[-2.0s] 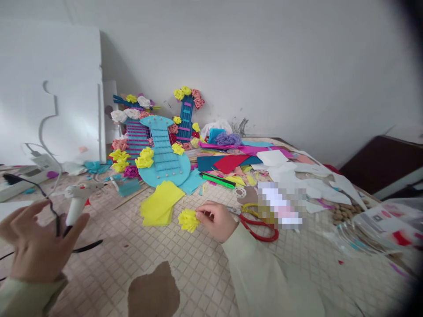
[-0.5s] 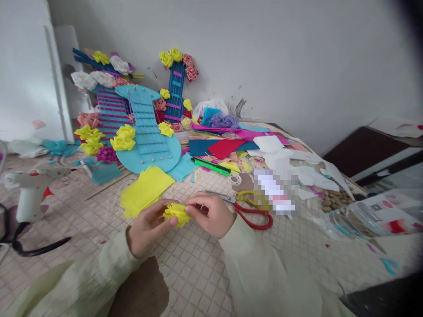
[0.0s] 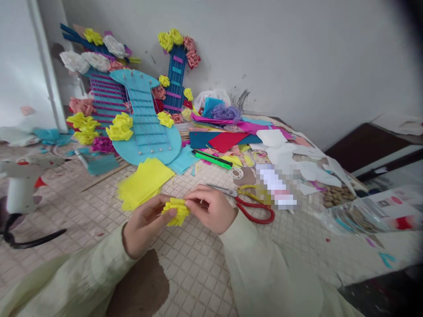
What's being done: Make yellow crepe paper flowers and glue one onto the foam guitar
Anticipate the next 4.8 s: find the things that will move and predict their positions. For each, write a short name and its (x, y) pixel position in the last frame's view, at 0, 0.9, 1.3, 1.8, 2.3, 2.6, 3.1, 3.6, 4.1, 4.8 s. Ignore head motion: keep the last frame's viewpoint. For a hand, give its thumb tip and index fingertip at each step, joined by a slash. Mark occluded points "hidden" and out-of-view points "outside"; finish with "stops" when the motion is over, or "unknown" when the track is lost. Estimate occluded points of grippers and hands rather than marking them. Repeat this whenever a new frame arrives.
yellow crepe paper flower: (175, 211) (175, 213) (175, 214) (173, 212) (168, 210) (168, 211) (170, 210) (170, 209) (158, 201) (158, 208)
left hand: (177, 209)/(176, 208) (174, 211)/(177, 206) (173, 210)/(177, 207) (172, 211)/(178, 206) (170, 207)/(172, 204) (172, 208)/(173, 205) (172, 210)/(174, 203) (169, 204)/(170, 199) (155, 192)/(156, 189) (161, 198)/(162, 196)

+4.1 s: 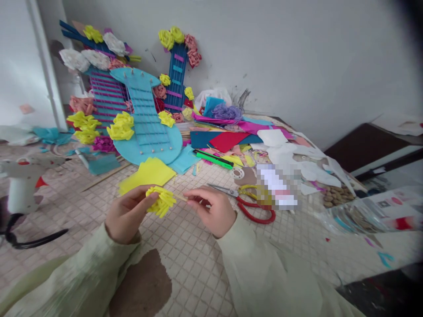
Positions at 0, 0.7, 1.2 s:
yellow crepe paper flower: (161, 202) (161, 208) (169, 205)
left hand: (157, 193)/(159, 189) (164, 198)/(164, 196) (165, 204)/(165, 187)
right hand: (188, 201)/(181, 198) (191, 202)/(180, 203) (185, 207)/(183, 189)

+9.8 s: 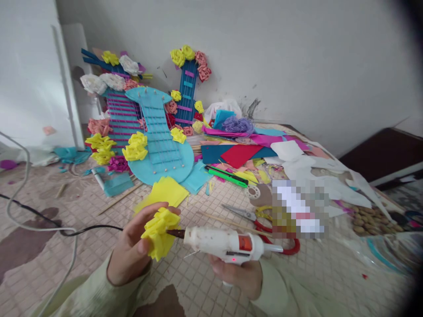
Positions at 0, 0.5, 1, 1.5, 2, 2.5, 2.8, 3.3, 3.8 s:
yellow crepe paper flower: (159, 232) (159, 233) (159, 232) (161, 219) (163, 201) (152, 194) (153, 181) (156, 182) (178, 153)
white hot glue gun: (226, 244) (226, 243) (227, 244) (243, 222) (232, 221) (228, 219) (235, 214) (239, 211) (256, 201)
left hand: (147, 241)/(163, 206) (146, 242)/(162, 206) (147, 238)/(162, 204) (148, 223)/(158, 196) (155, 199)/(159, 185) (141, 195)/(146, 176) (141, 180)/(140, 173) (163, 195)/(155, 172) (183, 164)/(175, 147)
right hand: (211, 269)/(207, 269) (212, 268)/(203, 265) (214, 269)/(212, 262) (228, 236)/(226, 245) (221, 242)/(216, 248) (217, 238)/(212, 241) (220, 227)/(215, 232) (222, 222)/(218, 227) (244, 200)/(239, 205)

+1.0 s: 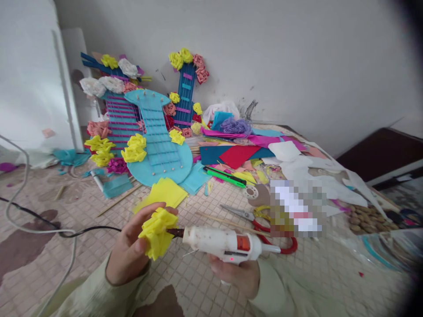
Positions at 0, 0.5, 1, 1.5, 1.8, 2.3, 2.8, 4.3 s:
yellow crepe paper flower: (157, 232) (160, 219) (161, 200) (150, 194) (150, 181) (153, 182) (175, 154) (183, 149)
white hot glue gun: (225, 244) (240, 222) (229, 221) (226, 219) (233, 214) (236, 211) (253, 201) (254, 195)
left hand: (145, 238)/(161, 205) (147, 223)/(157, 197) (153, 200)/(157, 186) (140, 196)/(144, 177) (140, 181)/(139, 175) (161, 196)/(154, 173) (182, 166)/(173, 149) (182, 142)/(178, 132)
right hand: (212, 268)/(210, 261) (225, 235)/(224, 244) (219, 241)/(214, 248) (214, 237)/(211, 241) (218, 227)/(213, 232) (220, 222)/(216, 227) (241, 200)/(237, 205) (243, 196)/(235, 203)

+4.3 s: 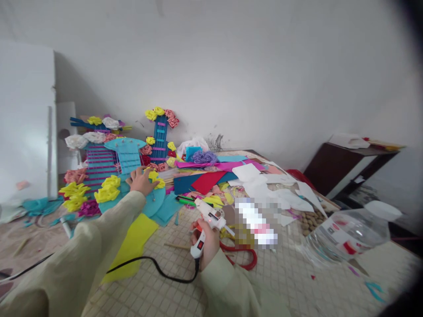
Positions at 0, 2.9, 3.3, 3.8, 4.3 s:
yellow crepe paper flower: (159, 183) (150, 184) stops
white hot glue gun: (210, 217) (191, 233) (185, 238) stops
right hand: (200, 220)/(195, 226) (178, 246)/(175, 255) (175, 254)/(174, 266) stops

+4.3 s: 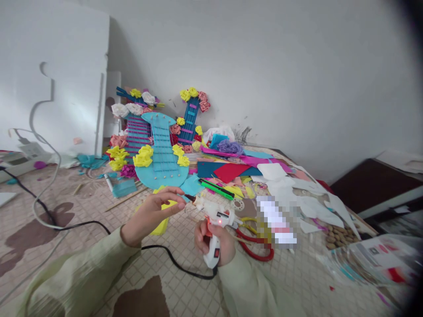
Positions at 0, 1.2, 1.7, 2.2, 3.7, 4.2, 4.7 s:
white hot glue gun: (217, 213) (227, 208) (225, 211) (224, 215) (222, 214) stops
left hand: (184, 204)/(184, 207) (95, 192)/(91, 197) unknown
right hand: (210, 226)/(204, 235) (219, 214)/(215, 222) (215, 219)/(211, 225) (212, 225)/(207, 230) stops

